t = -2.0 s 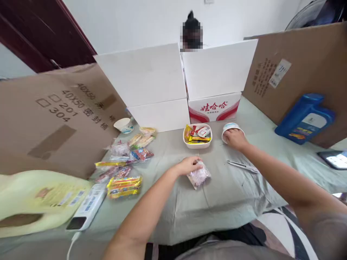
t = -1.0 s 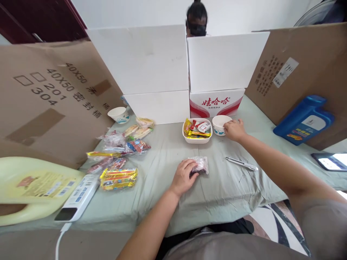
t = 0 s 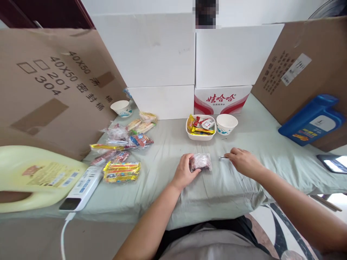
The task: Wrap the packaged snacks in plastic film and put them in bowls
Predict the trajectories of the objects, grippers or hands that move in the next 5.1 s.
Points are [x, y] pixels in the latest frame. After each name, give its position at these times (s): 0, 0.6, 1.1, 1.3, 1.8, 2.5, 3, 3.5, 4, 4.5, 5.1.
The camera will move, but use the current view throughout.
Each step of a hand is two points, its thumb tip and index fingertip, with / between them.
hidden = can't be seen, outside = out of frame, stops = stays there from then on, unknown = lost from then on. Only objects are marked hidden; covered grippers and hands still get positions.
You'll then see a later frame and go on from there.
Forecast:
white utility knife: [227, 157] [250, 172] stops
red and white snack packets: [201, 163] [199, 165] [204, 165] [202, 168] [198, 165] [196, 168] [196, 167] [196, 168] [205, 178] [219, 142] [199, 128]
clear plastic film sheet: [202, 161] [199, 163] [205, 163] [201, 165] [188, 160] [192, 166] [194, 164] [196, 169] [196, 175] [201, 165] [205, 164]
left hand: [198, 169]/[194, 157] [198, 169]/[196, 158] [199, 168]/[200, 168] [198, 168]/[199, 167] [171, 161]/[170, 160] [179, 155]/[179, 156] [191, 168]/[189, 161] [194, 173]/[195, 164] [197, 189]/[197, 166] [193, 182]/[201, 174] [193, 183]/[200, 174]
right hand: [233, 159]/[225, 158] [205, 158]/[204, 161] [216, 165]/[214, 157] [208, 168]/[206, 163] [207, 169]/[207, 164] [204, 183]/[198, 176] [202, 162]/[207, 151] [196, 177]/[193, 160] [208, 186]/[204, 173] [222, 142]/[219, 141] [195, 128]/[196, 117]

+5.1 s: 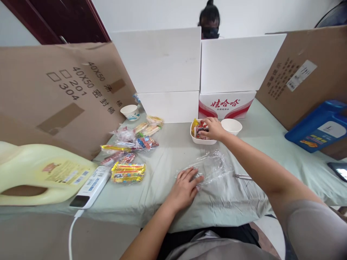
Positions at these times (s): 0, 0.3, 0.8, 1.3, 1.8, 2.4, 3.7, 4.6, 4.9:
clear plastic film sheet: [209, 168] [204, 170] [200, 188] [204, 184] [206, 192] [206, 190] [200, 177] stops
left hand: [196, 187]/[203, 178] [197, 187]/[205, 181] [190, 200]/[192, 193] [204, 175]/[202, 161] [208, 188]/[208, 166] [182, 204]/[184, 196] [171, 170]/[169, 165] [204, 193]/[201, 170] [204, 195]/[198, 169]
right hand: [199, 132]/[200, 121] [206, 175]/[201, 169] [208, 202]/[203, 177] [223, 218]/[217, 195] [213, 179]/[212, 165] [223, 174]/[221, 161] [226, 168]/[226, 160] [222, 167]/[219, 159] [226, 164]/[223, 155]

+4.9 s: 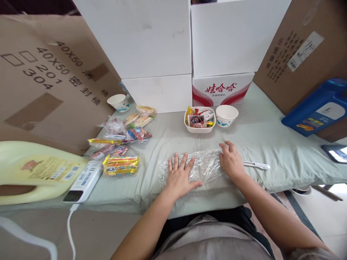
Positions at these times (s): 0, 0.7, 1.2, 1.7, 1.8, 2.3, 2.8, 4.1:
clear plastic film sheet: [195, 168] [195, 171] [196, 166] [196, 167] [196, 169] [218, 188] [216, 177] [210, 179]
left hand: [200, 183]/[193, 158] [170, 193]/[170, 178] [166, 165]/[168, 163] [200, 179]/[195, 161] [200, 182]/[196, 164] [217, 198]/[221, 188] [214, 195]/[219, 186] [207, 174]/[209, 167]
right hand: [221, 152]/[218, 144] [223, 189]/[219, 174] [224, 161]/[221, 159] [203, 189]/[201, 164] [207, 191]/[204, 168] [248, 200]/[239, 197] [222, 169]/[216, 164] [219, 196]/[209, 187]

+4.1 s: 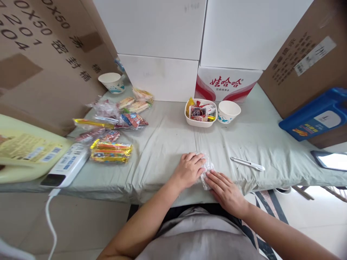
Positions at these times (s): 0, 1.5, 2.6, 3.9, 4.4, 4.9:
white utility knife: [248, 164] [248, 164] [248, 164] hidden [229, 134] [240, 143]
clear plastic film sheet: [206, 173] [201, 160] hidden hidden hidden hidden
blue and red snack packets: [133, 121] [133, 121] [133, 121] [191, 146] [191, 148] [198, 156]
clear plastic film sheet: [135, 120] [135, 120] [135, 120] [197, 144] [196, 139] [199, 154]
left hand: [203, 168]/[206, 161] [200, 165]/[201, 155] [201, 168]/[203, 164] [195, 163]/[199, 163] [195, 157]/[189, 143] [189, 157]/[191, 155]
right hand: [213, 190]/[205, 180] [209, 163]/[204, 161] [228, 125]/[224, 122] [210, 156]/[205, 151] [231, 137]/[230, 135] [209, 164]/[206, 154]

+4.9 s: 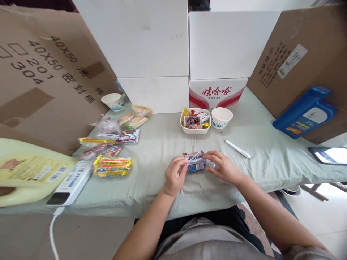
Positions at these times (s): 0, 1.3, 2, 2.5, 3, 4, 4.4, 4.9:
blue and red snack packets: [195, 162] [194, 165] [222, 107] [192, 114] stops
clear plastic film sheet: [197, 161] [187, 165] [207, 167] [210, 167] [199, 169] [198, 162] [191, 161] [195, 159]
left hand: [186, 165]/[188, 162] [198, 185]/[199, 184] [190, 172]/[190, 162] [190, 172]/[190, 162] [181, 170]/[178, 159] [167, 169]/[171, 169] [167, 160]/[167, 161] [184, 158]/[185, 160]
right hand: [206, 169]/[203, 160] [196, 177]/[190, 151] [218, 111]/[224, 99] [193, 109]/[191, 107] [223, 190]/[217, 170] [228, 165]/[224, 164] [213, 149]/[214, 149] [215, 148]/[215, 150]

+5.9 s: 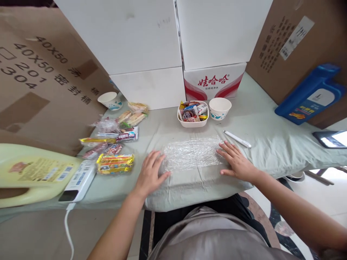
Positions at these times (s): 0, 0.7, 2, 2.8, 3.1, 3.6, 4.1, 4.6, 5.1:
clear plastic film sheet: [192, 155] [194, 155] [194, 153] [208, 178] [202, 167] [195, 155] [197, 161] stops
left hand: [169, 170]/[167, 156] [165, 169]/[169, 169] [190, 157]/[190, 145] [199, 171]/[204, 162] [196, 173]/[204, 170] [192, 172]/[202, 166] [192, 151]/[194, 153] [193, 153]/[198, 148] [193, 154]/[199, 146]
right hand: [219, 170]/[216, 152] [223, 169]/[221, 165] [196, 166]/[194, 148] [229, 200]/[220, 201] [211, 171]/[205, 174] [196, 145]/[196, 143] [196, 147]/[195, 144] [200, 154]/[199, 149] [201, 179]/[196, 165]

